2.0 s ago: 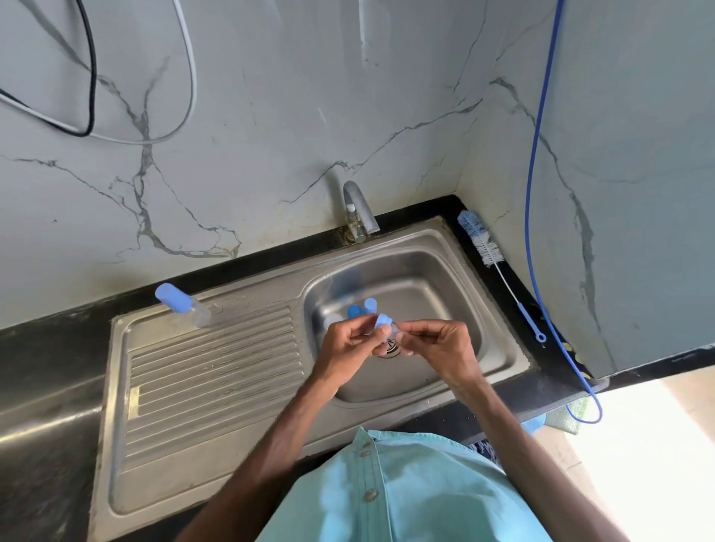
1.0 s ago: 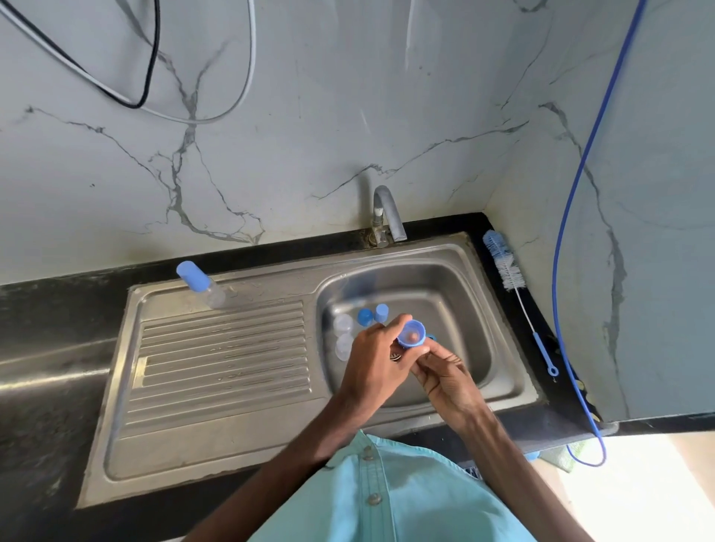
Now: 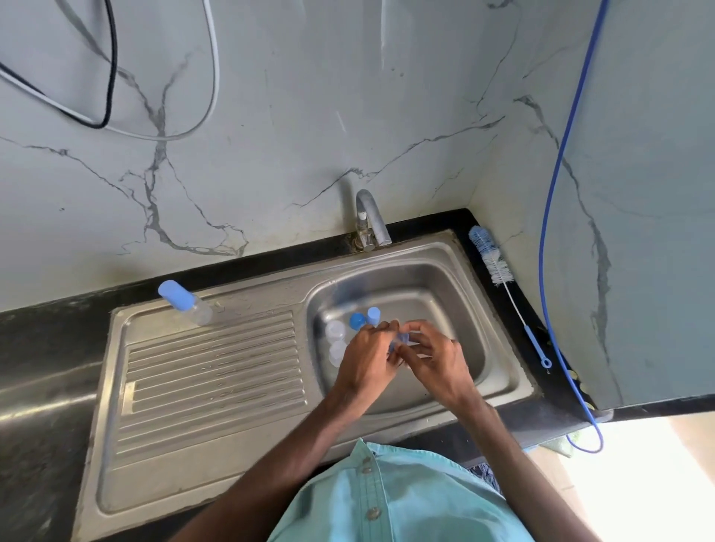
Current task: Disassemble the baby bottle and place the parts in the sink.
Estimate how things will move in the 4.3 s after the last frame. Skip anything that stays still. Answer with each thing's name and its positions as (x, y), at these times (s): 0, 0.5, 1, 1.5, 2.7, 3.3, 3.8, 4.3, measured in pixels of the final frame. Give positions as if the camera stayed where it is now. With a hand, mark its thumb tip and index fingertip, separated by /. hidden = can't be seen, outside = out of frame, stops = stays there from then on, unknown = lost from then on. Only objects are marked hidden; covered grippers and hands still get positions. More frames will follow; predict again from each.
light blue screw ring: (402, 338) (400, 332) (399, 345) (397, 353) (395, 338) (421, 321) (418, 329) (418, 329)
clear bottle nipple: (405, 344) (421, 334) (436, 326) hidden hidden (425, 353) (425, 353) hidden
left hand: (399, 349)/(403, 333) (395, 340)/(399, 328) (406, 357)/(393, 350) (404, 362)/(397, 344) (405, 356)/(392, 331) (390, 360)/(388, 350) (385, 359)/(386, 354) (374, 366)/(375, 363)
right hand: (397, 346)/(401, 332) (398, 340)/(396, 339) (443, 325)/(443, 328) (447, 358)/(452, 346) (399, 328)/(389, 340) (416, 330)/(424, 323) (424, 335)/(423, 327) (406, 343)/(394, 335)

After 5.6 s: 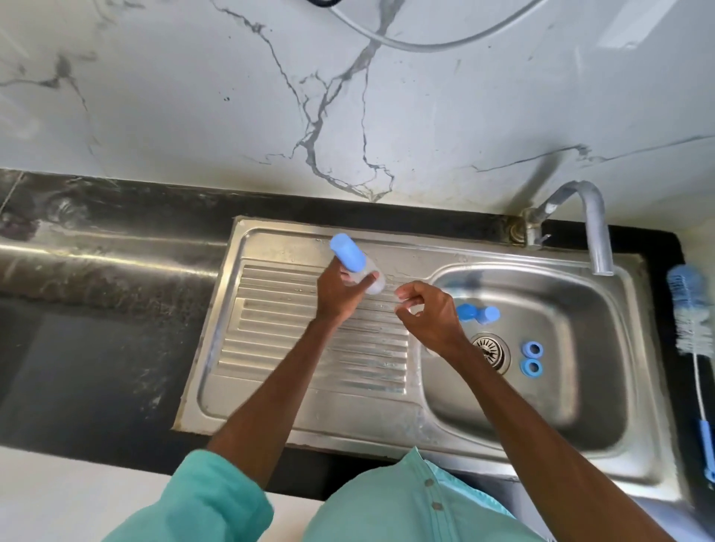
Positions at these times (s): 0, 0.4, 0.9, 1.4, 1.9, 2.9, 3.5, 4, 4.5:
clear baby bottle: (368, 276) (474, 363) (533, 437) (535, 384) (538, 378) (521, 386) (482, 416) (481, 383) (472, 370)
light blue bottle cap: (346, 251) (455, 311) (570, 384) (618, 414) (620, 416) (590, 409) (660, 406) (550, 365) (518, 326)
light blue screw ring: hidden hidden hidden (578, 398) (581, 397) (554, 396) (521, 395) (498, 350) (478, 342)
clear bottle nipple: hidden hidden hidden hidden hidden hidden (542, 385) (513, 338) (488, 329)
left hand: (377, 274)/(356, 265) (459, 312)/(452, 314) (570, 380)/(559, 362) (552, 412)/(551, 365) (544, 397)/(538, 355) (563, 383)/(524, 352) (546, 404)/(514, 414) (524, 360)/(506, 371) (499, 349)/(484, 350)
right hand: (400, 309)/(400, 295) (457, 368)/(452, 351) (546, 417)/(517, 402) (613, 406)/(588, 387) (612, 419)/(596, 394) (579, 420)/(584, 389) (674, 411)/(635, 386) (549, 367)/(557, 356) (516, 337)/(522, 320)

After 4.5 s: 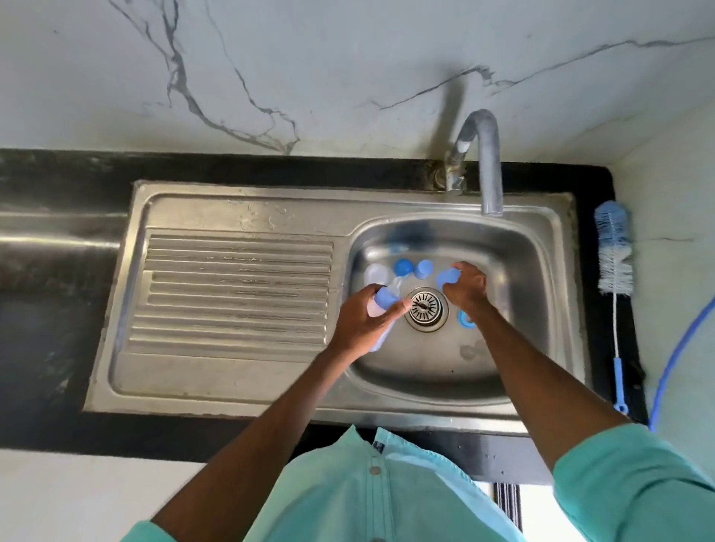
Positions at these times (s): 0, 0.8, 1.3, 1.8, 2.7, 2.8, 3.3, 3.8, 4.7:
clear baby bottle: (379, 326) (394, 320) (430, 355) (434, 380) (437, 381) (431, 378) (431, 374) (394, 333) (372, 334)
light blue screw ring: (385, 297) (400, 293) (438, 310) (418, 338) (424, 339) (413, 326) (365, 312) (350, 310) (347, 326)
clear bottle nipple: (395, 284) (408, 281) (434, 290) (411, 321) (413, 321) (398, 307) (347, 299) (331, 300) hidden
left hand: (405, 303)/(394, 306) (421, 296)/(408, 293) (433, 302)/(448, 320) (449, 342)/(425, 343) (423, 323)/(435, 320) (412, 308)/(425, 313) (362, 294)/(380, 306) (341, 290)/(362, 303) (340, 307)/(357, 321)
right hand: (445, 289)/(452, 271) (440, 292)/(471, 264) (429, 346)/(410, 337) (408, 376)/(426, 332) (417, 382)/(429, 349) (413, 387)/(427, 352) (426, 350)/(427, 362) (380, 331)/(416, 325) (350, 347)/(379, 330)

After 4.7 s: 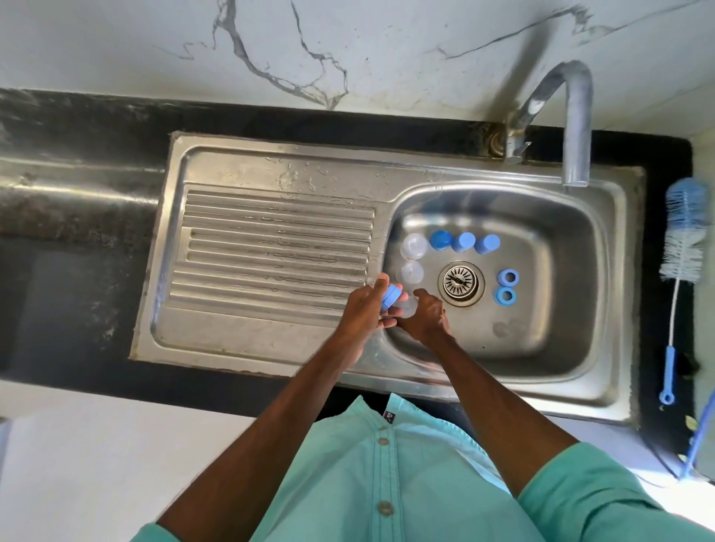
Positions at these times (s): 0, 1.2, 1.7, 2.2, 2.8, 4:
light blue screw ring: (390, 296) (512, 316) (508, 334) (499, 326) (518, 328) (504, 321)
clear bottle nipple: hidden (486, 312) (501, 335) (499, 323) (509, 319) (570, 332)
left hand: (384, 276)/(399, 291) (480, 317)/(488, 304) (498, 340)/(500, 324) (475, 331)/(486, 311) (500, 329)/(504, 322) (514, 342)/(510, 309)
right hand: (385, 317)/(413, 302) (509, 334)/(526, 308) (495, 356)/(523, 326) (490, 346)/(512, 316) (497, 339)/(512, 321) (582, 332)/(588, 321)

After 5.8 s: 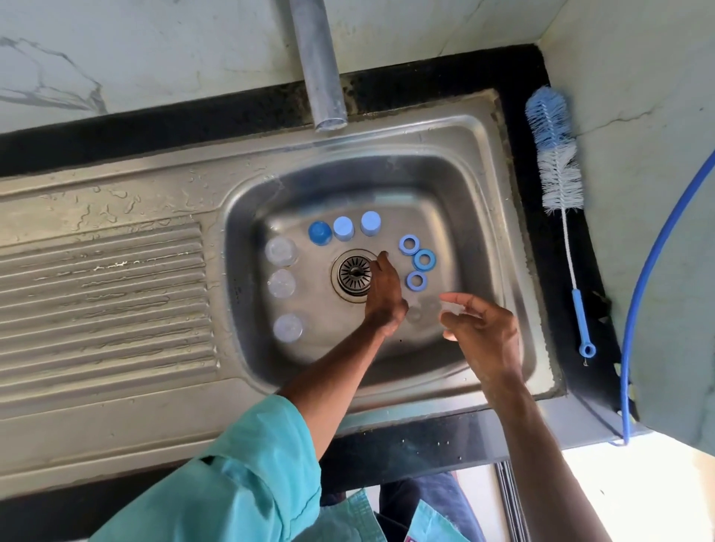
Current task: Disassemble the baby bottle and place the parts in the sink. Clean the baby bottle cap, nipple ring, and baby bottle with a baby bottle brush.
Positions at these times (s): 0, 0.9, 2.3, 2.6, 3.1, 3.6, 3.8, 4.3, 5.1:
clear bottle nipple: (449, 316) (425, 317) hidden hidden hidden hidden hidden hidden hidden
dark blue bottle cap: (320, 232) (320, 232) (320, 232) (320, 232) (320, 232) (320, 232) (320, 232) (320, 232) (313, 213)
left hand: (396, 305)/(387, 259) (367, 340)/(370, 322) (347, 333)/(359, 326) (333, 349)/(339, 339) (289, 396)/(293, 374) (289, 379)/(279, 380) (292, 342)/(274, 382) (338, 319)/(340, 308) (313, 240)/(319, 212)
right hand: (444, 317)/(443, 299) (417, 323)/(438, 311) (435, 316)/(460, 295) (404, 330)/(401, 326) (321, 419)/(317, 404) (317, 389)/(314, 374) (332, 367)/(330, 364) (381, 327)/(378, 324) (382, 304)/(371, 309)

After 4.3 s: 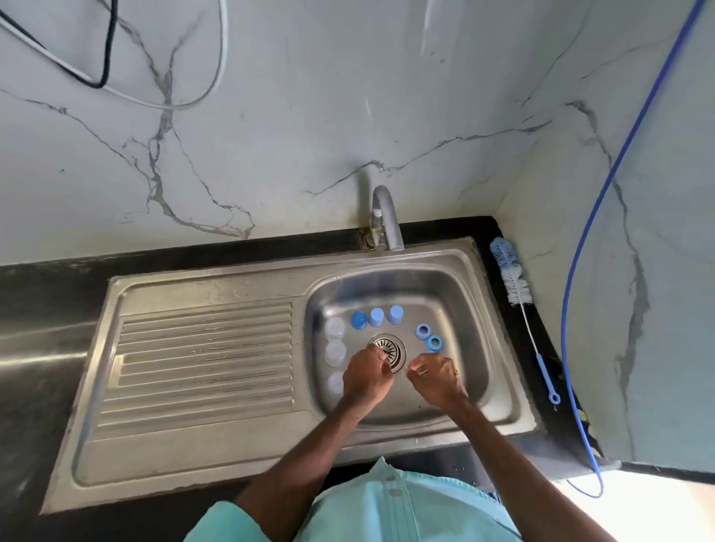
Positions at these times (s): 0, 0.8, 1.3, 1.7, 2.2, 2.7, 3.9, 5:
dark blue bottle cap: (359, 320) (356, 305) (359, 303) (357, 307) (378, 309) (431, 335) (338, 303) (341, 289)
blue and white bottle brush: (521, 301) (521, 301) (521, 301) (521, 301) (521, 301) (518, 294) (451, 381) (438, 361)
left hand: (384, 364)/(384, 358) (358, 322)/(362, 304) (362, 319)/(363, 303) (358, 322)/(362, 312) (381, 316)/(377, 296) (445, 344)/(433, 323) (331, 293)/(346, 302) (347, 276)/(347, 283)
right hand: (412, 372)/(409, 371) (412, 356)/(405, 359) (413, 357)/(407, 359) (420, 375)/(414, 375) (433, 354)/(428, 353) (504, 304)/(519, 290) (420, 366)/(418, 348) (401, 334)/(407, 351)

